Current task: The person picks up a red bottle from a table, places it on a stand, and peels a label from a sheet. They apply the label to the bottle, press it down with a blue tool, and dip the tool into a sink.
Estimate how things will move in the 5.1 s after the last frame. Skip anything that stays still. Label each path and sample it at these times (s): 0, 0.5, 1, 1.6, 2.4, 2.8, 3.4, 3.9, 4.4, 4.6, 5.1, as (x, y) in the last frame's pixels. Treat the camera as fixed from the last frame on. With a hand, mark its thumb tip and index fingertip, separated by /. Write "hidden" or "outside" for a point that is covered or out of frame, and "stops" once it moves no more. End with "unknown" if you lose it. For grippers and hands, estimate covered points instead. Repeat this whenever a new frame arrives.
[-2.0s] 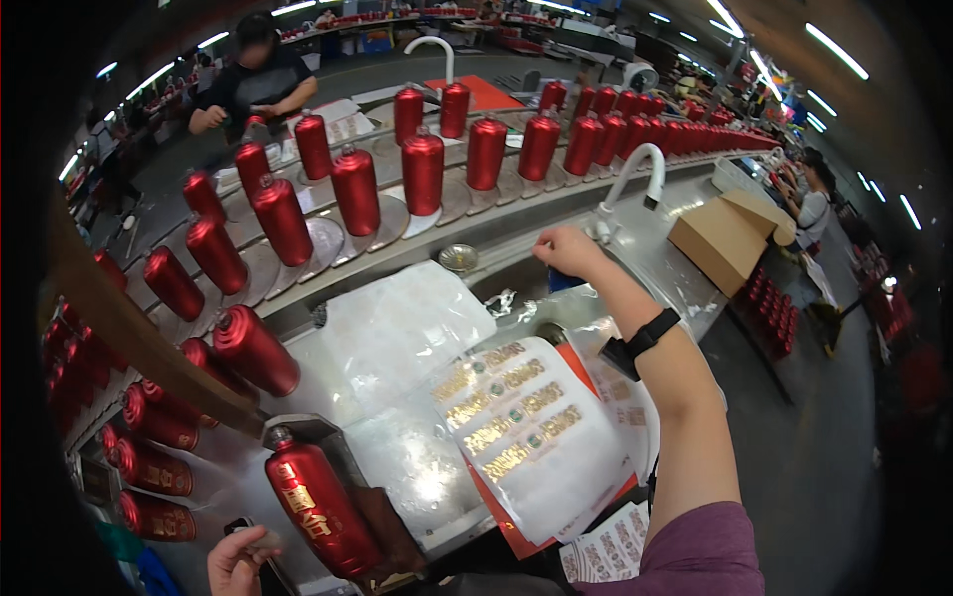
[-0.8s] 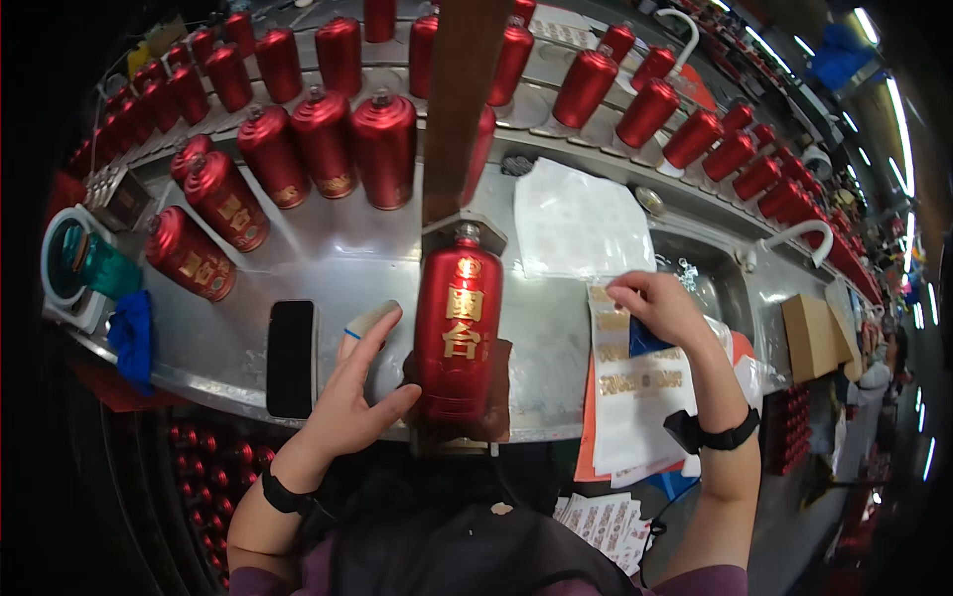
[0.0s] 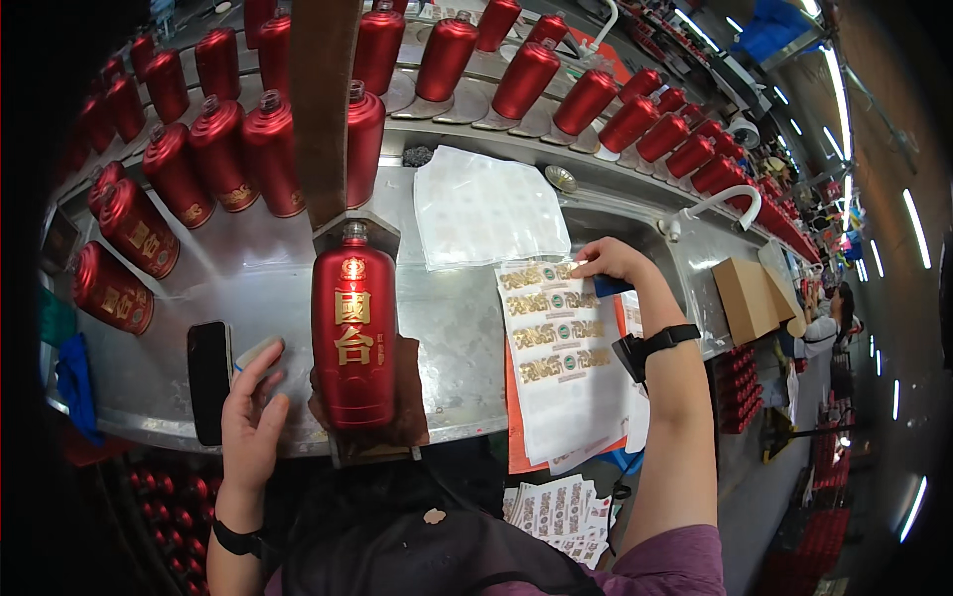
red bottle with gold characters: (354, 331) (354, 331) (354, 331) (354, 331) (354, 331) (354, 331) (354, 331) (354, 331) (330, 309) stops
gold patterned label strip: (548, 274) (538, 297) (390, 428) (358, 387) (355, 381) (354, 377) (349, 374) (341, 374) stops
blue plastic scraper: (610, 286) (599, 366) (501, 472) (452, 433) (457, 425) (453, 419) (444, 415) (447, 404) (416, 428) (415, 427) (409, 432)
left hand: (282, 401)/(274, 345) (336, 398)/(332, 327) (363, 453)/(355, 436) (311, 381)/(311, 377) (298, 373)/(299, 373) (299, 370)/(298, 371) (298, 363)/(294, 363) (277, 350)/(282, 338) (336, 389)/(299, 299) (335, 393)/(305, 298) (316, 356)/(311, 305)
right hand: (573, 276)/(574, 268) (555, 318)/(555, 303) (453, 426)/(443, 407) (412, 380)/(415, 374) (413, 369)/(416, 367) (409, 365)/(408, 363) (402, 359)/(401, 357) (412, 347)/(412, 337) (359, 388)/(379, 302) (357, 390)/(375, 302) (348, 388)/(375, 298)

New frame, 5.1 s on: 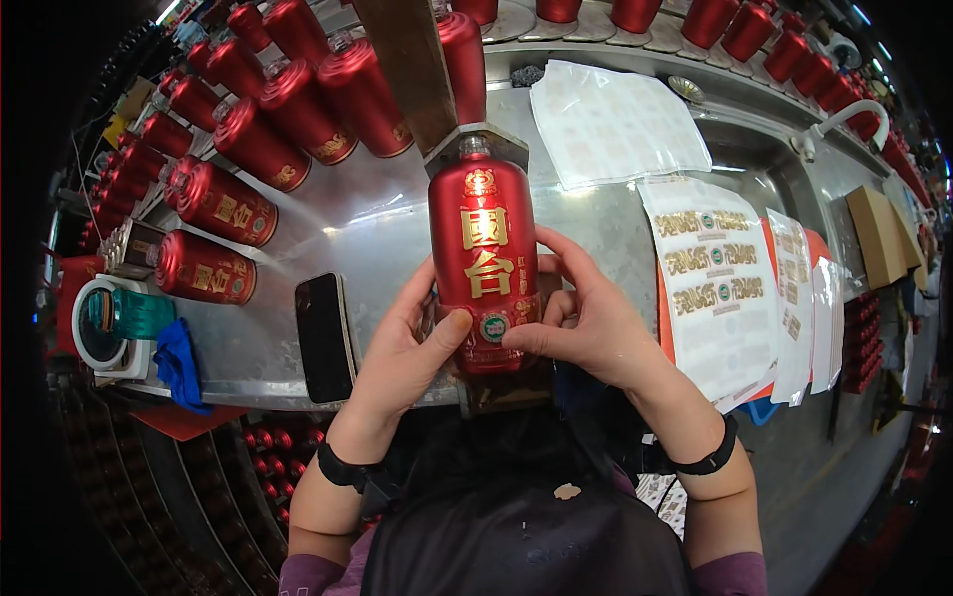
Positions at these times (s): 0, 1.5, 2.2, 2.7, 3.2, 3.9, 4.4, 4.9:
red bottle with gold characters: (484, 256) (496, 260) (494, 259) (497, 268) (497, 265) (502, 264) stops
gold patterned label strip: (493, 323) (502, 323) (506, 331) (524, 332) (516, 327) (500, 325) stops
blue plastic scraper: (576, 387) (586, 383) (588, 378) (600, 384) (600, 389) (586, 391) stops
left hand: (471, 312)/(453, 247) (510, 335)/(476, 246) (465, 306)/(456, 253) (486, 325)/(465, 257) (508, 362)/(458, 254) (503, 354)/(462, 261) (508, 349)/(462, 261) (485, 336)/(455, 263)
right hand: (510, 344)/(530, 233) (521, 341)/(539, 233) (535, 333)/(539, 235) (544, 351)/(551, 240) (548, 355)/(551, 242) (523, 358)/(539, 244) (530, 352)/(542, 250) (532, 352)/(541, 249)

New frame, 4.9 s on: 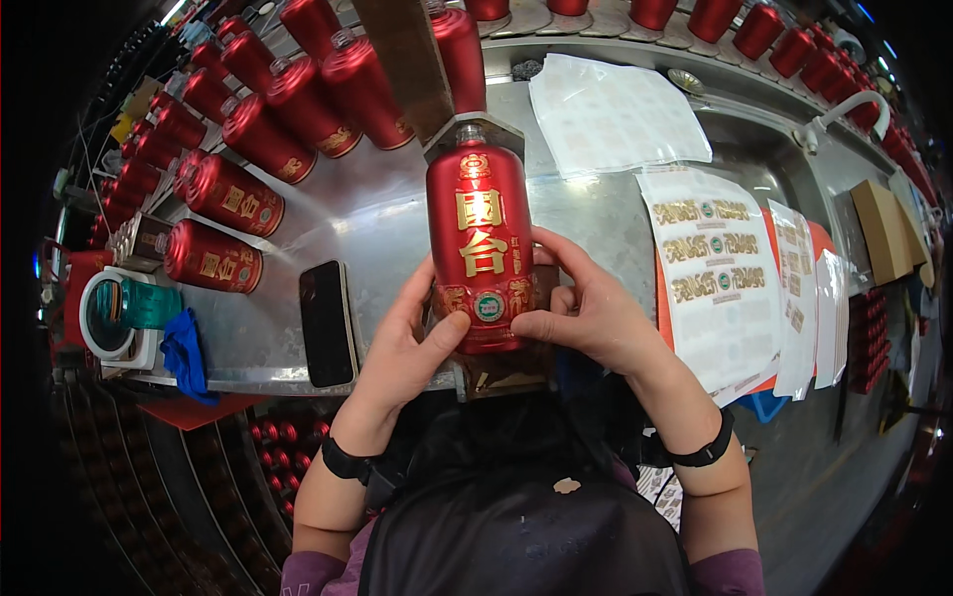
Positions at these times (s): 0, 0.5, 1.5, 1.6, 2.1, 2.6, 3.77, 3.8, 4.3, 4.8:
red bottle with gold characters: (481, 241) (486, 241) (484, 242) (484, 240) (481, 241) (478, 240) (495, 244) (494, 244) (504, 242) (533, 238)
gold patterned label strip: (487, 305) (496, 306) (497, 306) (495, 305) (492, 305) (485, 305) (507, 309) (507, 308) (518, 305) (507, 303)
blue plastic scraper: (575, 371) (577, 372) (583, 375) (583, 373) (568, 381) (568, 381) (582, 374) (581, 372) (587, 369) (602, 367)
left hand: (469, 314)/(446, 247) (462, 310)/(448, 250) (465, 311)/(451, 248) (463, 310)/(450, 250) (477, 325)/(452, 250) (478, 329)/(454, 252) (461, 291)/(457, 249) (462, 290)/(456, 248) (456, 322)/(445, 263) (463, 313)/(459, 305)
right hand: (513, 329)/(528, 233) (517, 327)/(531, 233) (528, 333)/(535, 236) (530, 334)/(534, 236) (504, 328)/(529, 229) (515, 334)/(525, 232) (525, 332)/(537, 235) (526, 333)/(537, 235) (536, 330)/(546, 239) (556, 323)/(566, 242)

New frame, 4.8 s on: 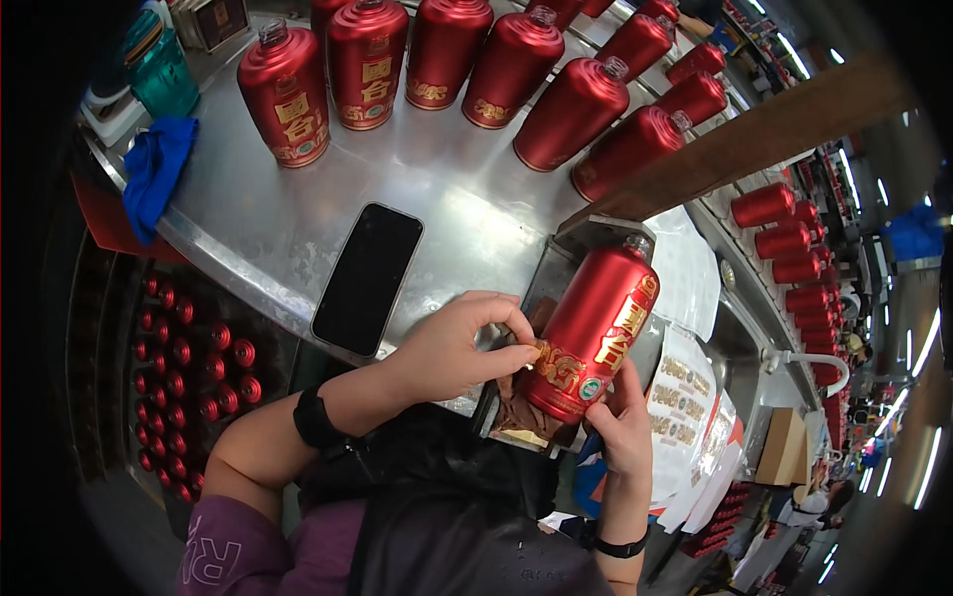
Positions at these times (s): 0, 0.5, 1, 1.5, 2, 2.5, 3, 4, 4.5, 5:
left hand: (524, 359)/(519, 348) (515, 352)/(512, 342) (539, 349)/(534, 289) (562, 359)/(553, 288) (533, 363)/(535, 333) (534, 360)/(530, 350) (545, 337)/(539, 294) (546, 358)/(545, 300) (540, 372)/(538, 303) (541, 370)/(536, 316)

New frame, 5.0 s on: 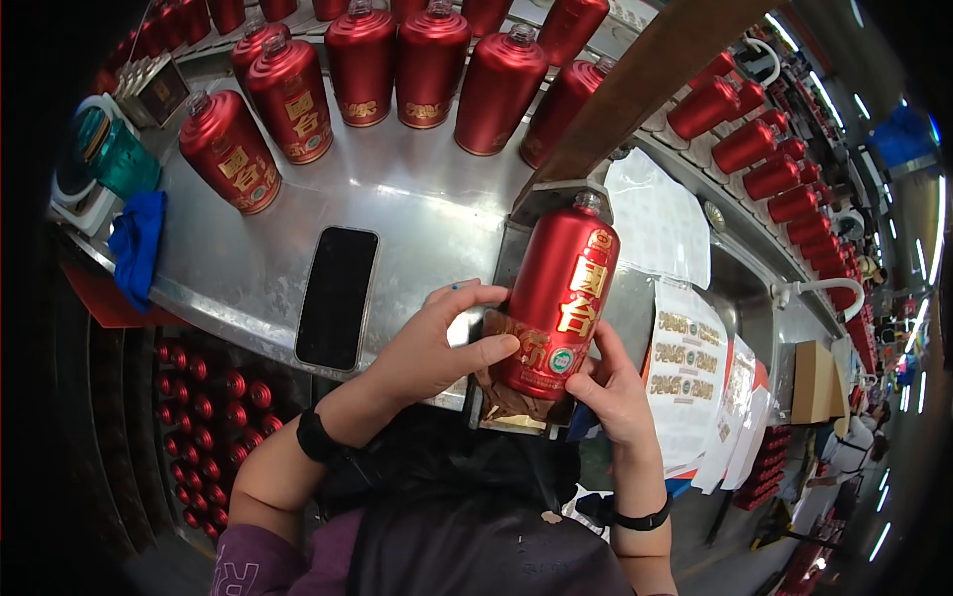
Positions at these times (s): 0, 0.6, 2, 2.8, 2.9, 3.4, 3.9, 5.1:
red bottle with gold characters: (563, 297) (559, 301) (567, 301) (553, 295) (550, 295) stops
gold patterned label strip: (548, 355) (543, 356) (553, 359) (533, 352) (536, 351) (534, 346) (540, 351) (522, 347)
blue plastic scraper: (581, 423) (582, 424) (584, 426) (593, 423) (589, 423) (580, 425) (592, 440) (617, 339)
left hand: (516, 353)/(507, 299) (500, 337)/(486, 338) (496, 339)/(482, 243) (519, 382)/(511, 259) (526, 365)/(508, 255) (535, 338)/(510, 243) (524, 335)/(506, 246) (520, 402)/(507, 238)
right hand: (558, 379)/(578, 315) (558, 382)/(580, 315) (561, 382)/(583, 319) (567, 372)/(576, 359) (565, 366)/(570, 364) (560, 361)/(566, 366) (564, 378)/(571, 385) (622, 340)/(626, 301)

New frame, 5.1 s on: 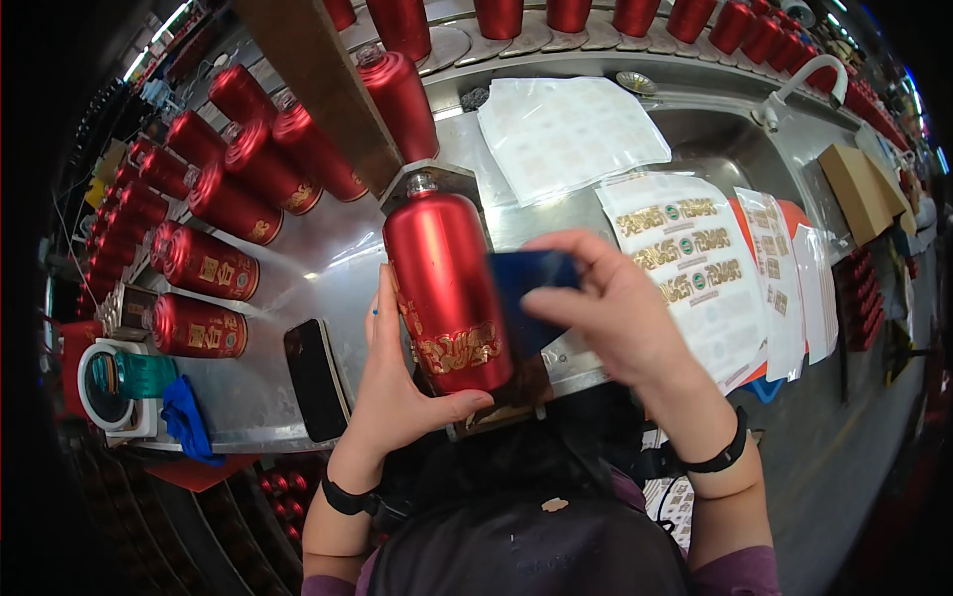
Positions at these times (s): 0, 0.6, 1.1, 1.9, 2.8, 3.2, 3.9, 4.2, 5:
red bottle with gold characters: (445, 288) (452, 286) (465, 288) (459, 285) (456, 290) (442, 285) (444, 280) (444, 280) (453, 289)
gold patterned label strip: (454, 350) (461, 351) (470, 356) (474, 350) (493, 344) (471, 354) (480, 349) (475, 340) (471, 348)
blue plastic scraper: (530, 295) (528, 332) (531, 332) (587, 355) (565, 341) (549, 351) (558, 341) (532, 342) (570, 323)
left hand: (485, 400)/(385, 265) (492, 395)/(390, 263) (497, 386)/(409, 271) (498, 384)/(427, 274) (481, 388)/(435, 308) (511, 413)/(448, 353) (519, 393)/(462, 370) (481, 367)/(451, 364) (436, 353)/(406, 290)
right hand: (531, 295)/(522, 248) (532, 339)/(529, 313) (537, 347)/(518, 318) (597, 376)/(566, 347) (564, 343)/(562, 291) (552, 354)/(547, 300) (558, 345)/(544, 299) (535, 356)/(512, 313) (571, 314)/(560, 268)

